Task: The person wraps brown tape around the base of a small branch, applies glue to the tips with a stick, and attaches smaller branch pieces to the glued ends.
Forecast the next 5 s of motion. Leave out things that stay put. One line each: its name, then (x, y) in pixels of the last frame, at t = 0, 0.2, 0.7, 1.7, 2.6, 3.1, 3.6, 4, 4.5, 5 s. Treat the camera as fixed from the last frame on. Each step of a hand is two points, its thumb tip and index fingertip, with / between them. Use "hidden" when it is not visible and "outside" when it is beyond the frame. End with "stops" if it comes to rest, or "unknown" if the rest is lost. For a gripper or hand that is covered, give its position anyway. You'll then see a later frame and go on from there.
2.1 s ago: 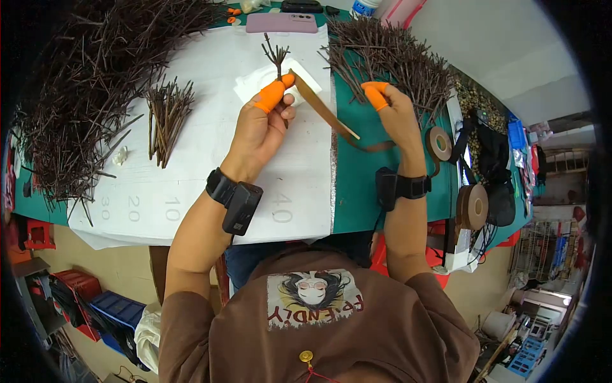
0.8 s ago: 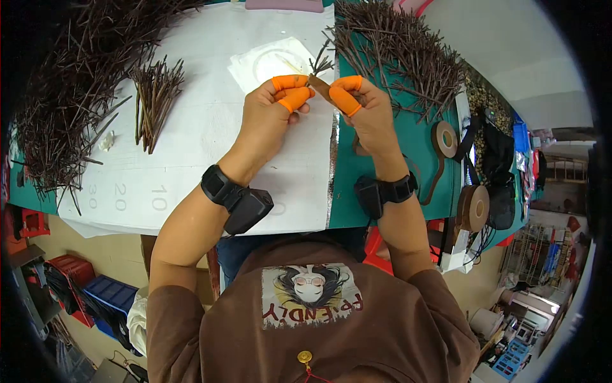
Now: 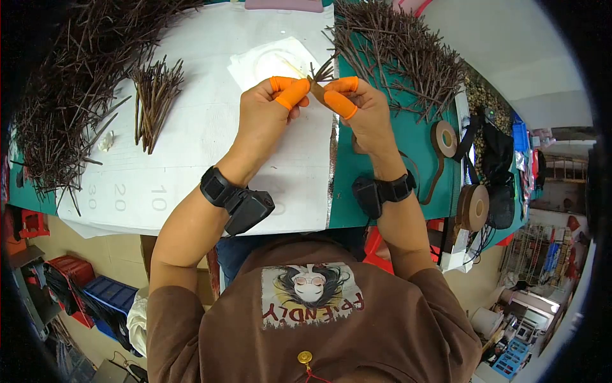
small dark brown forked branch: (314, 80) (321, 87) (325, 93) (324, 90) (321, 86) (326, 89) (331, 91) (326, 86) (332, 91) (334, 92)
brown tape strip: (320, 93) (326, 97) (344, 142) (336, 105) (330, 97) (332, 102) (350, 140) (337, 109) (342, 118) (343, 116)
left hand: (303, 84)/(306, 91) (310, 90)/(314, 97) (312, 92)/(318, 106) (317, 96)/(320, 98) (315, 94)/(310, 90) (315, 92)/(317, 96) (323, 102)/(322, 93) (319, 95)/(316, 91) (321, 97)/(322, 84) (325, 99)/(326, 100)
right hand: (329, 97)/(328, 89) (330, 95)/(329, 85) (334, 96)/(328, 90) (331, 97)/(329, 86) (332, 96)/(326, 90) (331, 95)/(330, 87) (342, 94)/(335, 87) (336, 95)/(332, 89) stops

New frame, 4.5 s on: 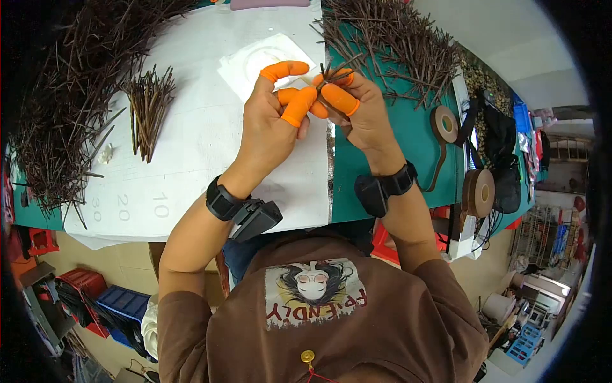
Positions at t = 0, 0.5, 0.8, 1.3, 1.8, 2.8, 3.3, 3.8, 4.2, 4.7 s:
small dark brown forked branch: (321, 83) (324, 85) (331, 89) (334, 94) (340, 98) (323, 84) (327, 94) (311, 79) (310, 72) (313, 77)
brown tape strip: (335, 110) (335, 108) (345, 125) (346, 125) (348, 118) (332, 114) (339, 117) (324, 105) (318, 87) (318, 91)
left hand: (310, 91)/(310, 78) (314, 93)/(316, 93) (320, 93)/(324, 97) (325, 111)/(329, 117) (336, 117)/(342, 124) (311, 93)/(317, 91) (320, 105)/(320, 100) (305, 89)/(303, 81) (300, 90)/(298, 78) (301, 85)/(294, 69)
right hand: (325, 89)/(321, 81) (326, 86)/(323, 79) (332, 84)/(331, 81) (333, 89)/(332, 89) (338, 84)/(337, 94) (330, 87)/(326, 75) (339, 81)/(330, 71) (319, 92)/(315, 91) (325, 84)/(320, 86) (324, 83)/(320, 79)

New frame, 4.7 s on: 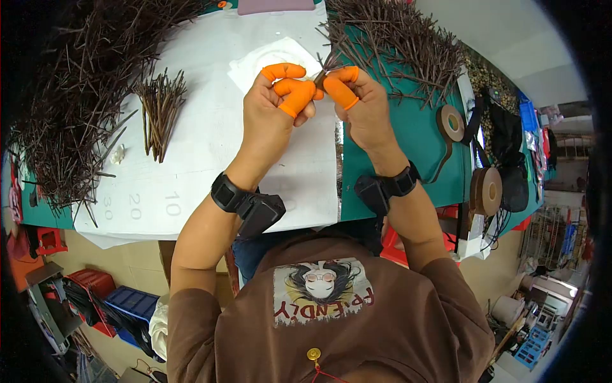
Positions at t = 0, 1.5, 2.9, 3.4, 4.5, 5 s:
small dark brown forked branch: (319, 79) (328, 84) (315, 74) (316, 76) (322, 101) (317, 92)
brown tape strip: (325, 92) (359, 142) (333, 89) (369, 153) (381, 150) (344, 96)
left hand: (308, 86)/(301, 71) (316, 93)/(320, 82) (306, 89)/(308, 75) (308, 91)/(307, 69) (312, 91)/(319, 94) (306, 82)/(309, 83)
right hand: (330, 84)/(326, 80) (335, 89)/(328, 81) (330, 80)/(328, 72) (326, 80)/(319, 78) (328, 96)/(325, 97) (328, 90)/(324, 91)

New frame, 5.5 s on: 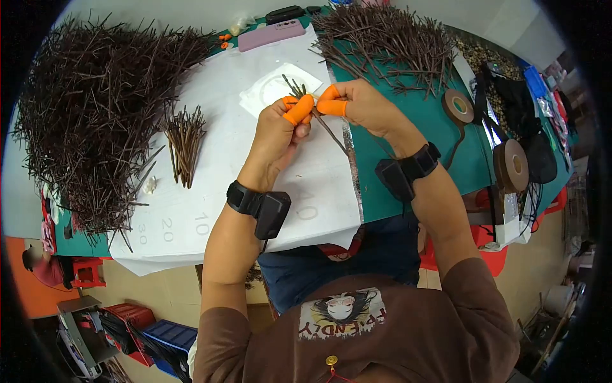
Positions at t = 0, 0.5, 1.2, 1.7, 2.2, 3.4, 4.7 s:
small dark brown forked branch: (315, 113) (307, 100) (313, 110) (306, 107) (311, 108) (307, 111) (304, 107)

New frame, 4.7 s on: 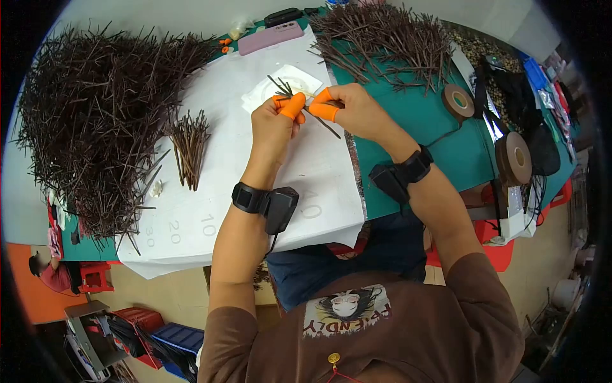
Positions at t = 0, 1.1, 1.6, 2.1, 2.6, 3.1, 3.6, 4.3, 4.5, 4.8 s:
small dark brown forked branch: (304, 107) (299, 98) (302, 110) (303, 105) (299, 108) (304, 109) (295, 101) (262, 92) (286, 105) (289, 108)
brown tape strip: (333, 103) (332, 103) (314, 111) (319, 109) (312, 110) (318, 111) (328, 102) (368, 90) (324, 105) (313, 110)
left hand: (300, 97)/(298, 104) (302, 94)/(299, 101) (301, 99)/(299, 108) (294, 95)/(299, 98) (298, 99)/(295, 105) (300, 100)/(305, 106) (302, 100)/(301, 98) (262, 87)/(279, 83) (281, 92)/(296, 92) (286, 96)/(299, 95)
right hand: (318, 110)/(317, 110) (317, 102)/(319, 102) (321, 108)/(319, 105) (314, 109)/(312, 115) (321, 107)/(317, 104) (320, 111)/(319, 113) (315, 105)/(314, 104) (440, 106)/(436, 93) (436, 109)/(425, 81) (327, 112)/(322, 90)

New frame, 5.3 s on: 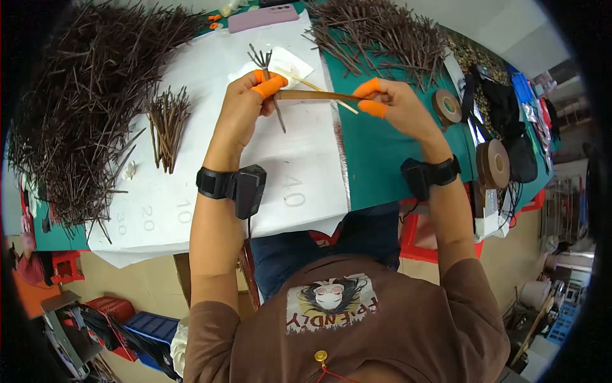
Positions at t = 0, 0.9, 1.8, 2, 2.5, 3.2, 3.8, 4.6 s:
small dark brown forked branch: (272, 90) (293, 100) (298, 107) (295, 106) (298, 97) (301, 102) (303, 94) (303, 102)
brown tape strip: (325, 95) (335, 106) (307, 111) (304, 111) (306, 107) (310, 107) (314, 101) (315, 108)
left hand: (277, 80)/(284, 83) (298, 88)/(307, 86) (298, 95)/(307, 94) (297, 97)/(306, 96) (295, 86)/(301, 82) (300, 95)/(298, 102) (301, 84)/(303, 93) (300, 97)/(304, 105)
right hand: (364, 105)/(359, 94) (345, 79)/(340, 71) (312, 108)/(305, 106) (310, 110)/(305, 109) (308, 104)/(305, 110) (315, 105)/(313, 105) (314, 98)/(310, 98) (320, 107)/(316, 101)

